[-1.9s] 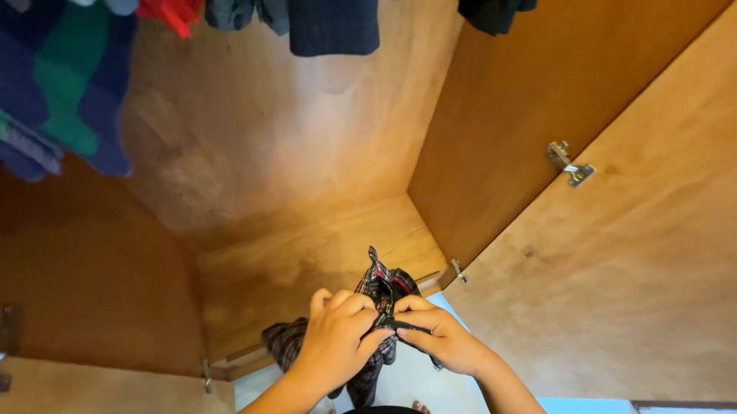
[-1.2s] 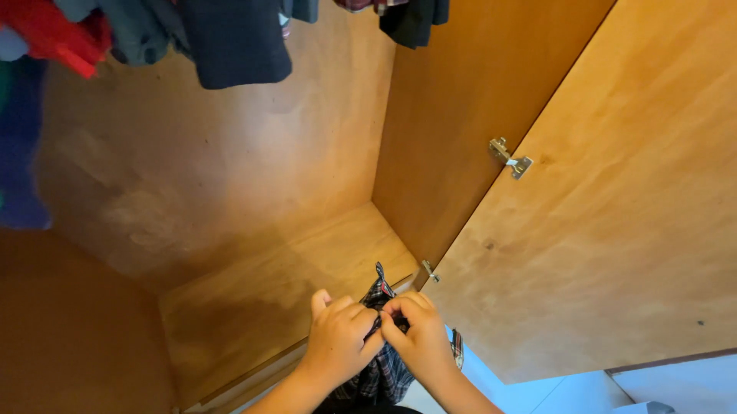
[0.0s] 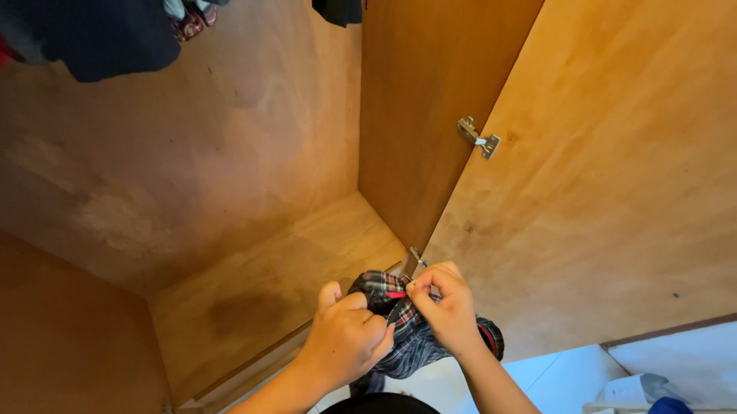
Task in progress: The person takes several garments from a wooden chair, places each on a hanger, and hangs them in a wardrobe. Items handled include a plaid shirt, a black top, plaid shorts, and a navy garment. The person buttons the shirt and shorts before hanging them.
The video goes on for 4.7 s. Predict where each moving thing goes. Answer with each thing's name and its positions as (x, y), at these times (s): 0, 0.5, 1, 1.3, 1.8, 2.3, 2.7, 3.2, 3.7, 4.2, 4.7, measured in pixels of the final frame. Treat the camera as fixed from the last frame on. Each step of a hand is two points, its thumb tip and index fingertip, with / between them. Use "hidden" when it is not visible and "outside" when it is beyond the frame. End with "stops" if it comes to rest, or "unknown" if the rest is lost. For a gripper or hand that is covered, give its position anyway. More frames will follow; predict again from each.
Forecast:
dark plaid shorts: (403, 336) (389, 341) (360, 357) (336, 364) (311, 356) (358, 351) (340, 346) (337, 351) (349, 346) (343, 348) (354, 337)
left hand: (389, 320)/(365, 339) (368, 332)/(359, 314) (356, 320)/(366, 317) (322, 310)/(311, 310) (322, 298)/(347, 293) (342, 337)/(321, 327) (338, 340)/(315, 344) (340, 346)/(311, 353) (334, 360)/(302, 364) (321, 369)/(283, 372) (348, 300)/(356, 290)
right hand: (407, 289)/(416, 301) (424, 277)/(430, 287) (392, 323)/(390, 313) (390, 317)/(367, 312) (328, 354)/(322, 317) (350, 317)/(342, 322) (344, 329)/(337, 310) (338, 342)/(342, 336) (395, 286)/(416, 277) (382, 299)/(373, 300) (371, 309)/(370, 313)

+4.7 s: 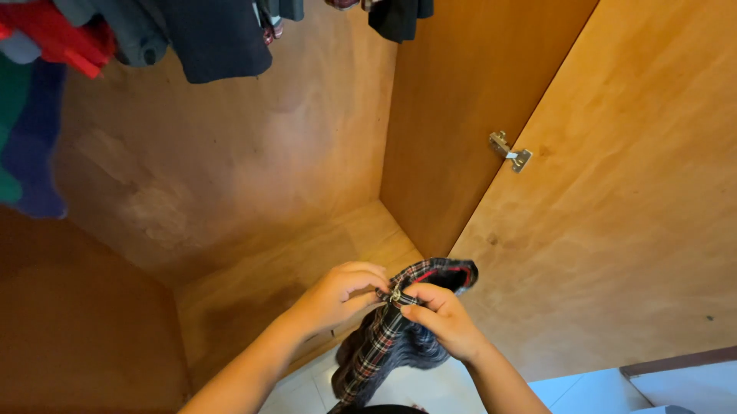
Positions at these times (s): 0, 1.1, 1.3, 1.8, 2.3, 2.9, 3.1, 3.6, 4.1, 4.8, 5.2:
dark plaid shorts: (386, 334) (393, 358) (394, 365) (387, 378) (387, 364) (384, 364) (387, 361) (386, 357) (383, 361) (393, 349) (382, 345)
left hand: (382, 297)/(389, 289) (414, 329)/(412, 326) (414, 335)/(406, 336) (405, 323)/(403, 325) (410, 316)/(420, 301) (414, 307)/(406, 313) (414, 306)/(413, 309) (410, 301)/(399, 316) (406, 298)/(403, 311) (389, 313)/(386, 313) (370, 319)/(375, 310)
right hand: (402, 308)/(401, 312) (420, 329)/(422, 330) (419, 336)/(417, 335) (401, 351)/(410, 327) (422, 322)/(415, 313) (429, 316)/(419, 310) (427, 311)/(424, 304) (422, 310)/(419, 304) (414, 314)/(415, 299) (443, 298)/(450, 296) (426, 304)/(425, 318)

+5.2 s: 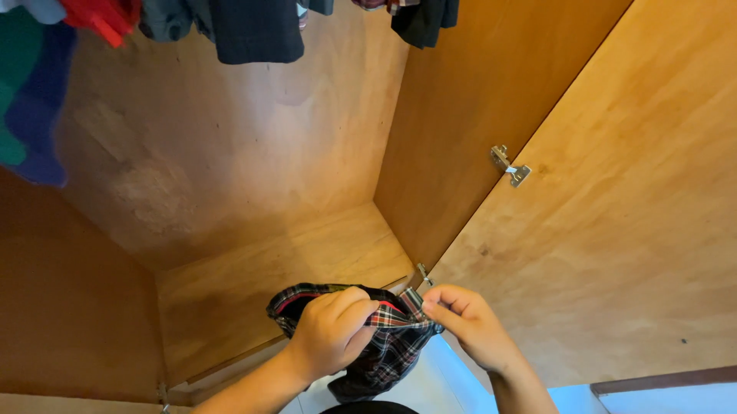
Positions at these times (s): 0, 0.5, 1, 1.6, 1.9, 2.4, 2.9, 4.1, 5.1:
dark plaid shorts: (378, 343) (376, 357) (379, 349) (366, 346) (381, 346) (402, 342) (400, 296) (396, 275) (379, 298)
left hand: (368, 315)/(374, 307) (375, 323)/(375, 323) (370, 292)/(368, 308) (342, 266)/(344, 284) (341, 270)/(338, 287) (324, 334)/(318, 324) (312, 287)/(301, 282) (298, 238)/(290, 224) (279, 247)/(300, 206)
right hand: (423, 305)/(421, 320) (423, 308)/(418, 316) (418, 321)/(399, 322) (433, 340)/(424, 341) (446, 327)/(443, 331) (475, 292)/(466, 295) (491, 280)/(496, 270) (491, 244)/(512, 252) (480, 272)/(488, 264)

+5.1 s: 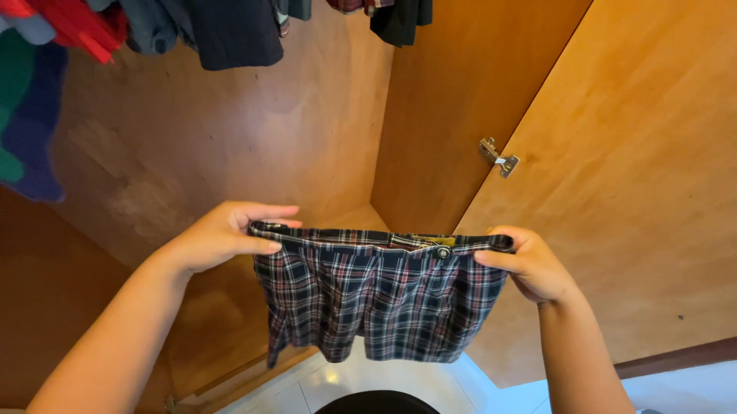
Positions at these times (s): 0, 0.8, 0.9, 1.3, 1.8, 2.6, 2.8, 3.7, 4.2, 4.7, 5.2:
dark plaid shorts: (378, 294) (382, 304) (380, 299) (384, 272) (374, 285) (383, 332) (399, 341) (400, 309) (354, 109) outside outside
left hand: (277, 250)/(296, 210) (289, 239)/(300, 216) (304, 228)/(307, 211) (387, 249)/(362, 231) (357, 252)/(326, 216) (380, 308)/(386, 286) (389, 309)/(394, 287) (376, 318)/(384, 244) (353, 23)/(359, 0) outside outside
right hand: (476, 262)/(483, 255) (472, 231)/(477, 235) (464, 221)/(468, 225) (404, 239)/(405, 236) (400, 252)/(408, 227) (420, 330)/(423, 306) (433, 332)/(437, 315) (424, 314)/(417, 300) (408, 9)/outside outside outside

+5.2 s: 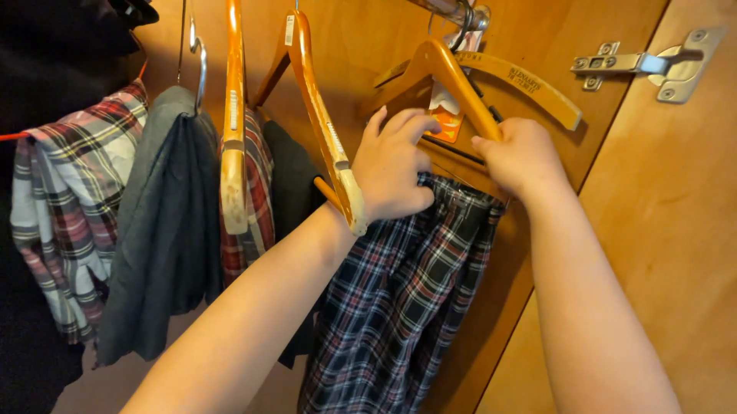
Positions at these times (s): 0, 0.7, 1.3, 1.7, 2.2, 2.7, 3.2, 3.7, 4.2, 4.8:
dark plaid shorts: (397, 299) (377, 364) outside outside outside outside outside outside outside outside
wooden hanger with trouser bar: (438, 71) (444, 134) (458, 405) outside outside outside outside outside outside outside
left hand: (422, 193)/(428, 178) (402, 279)/(404, 271) outside outside outside outside outside outside outside outside
right hand: (473, 142)/(486, 142) (499, 263)/(494, 257) outside outside outside outside outside outside outside outside

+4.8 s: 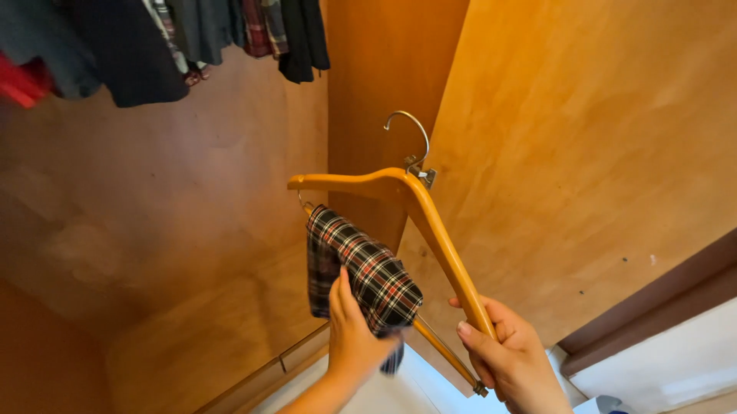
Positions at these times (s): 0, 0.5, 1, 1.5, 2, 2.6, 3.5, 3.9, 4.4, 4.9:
dark plaid shorts: (363, 276) (363, 271) (361, 225) (380, 105) outside outside outside stops
wooden hanger with trouser bar: (403, 193) (419, 178) (389, 97) outside outside outside outside stops
left hand: (401, 330)/(343, 266) (315, 324)/(332, 275) (386, 252)/(376, 189) (417, 69)/(400, 22) outside outside (402, 148)/(398, 122) (415, 171)/(420, 151) outside (382, 37)/(373, 13)
right hand: (460, 327)/(448, 303) (462, 295)/(450, 278) (442, 251)/(426, 214) (473, 42)/(448, 17) outside outside (385, 117)/(379, 115) (423, 125)/(420, 116) outside outside

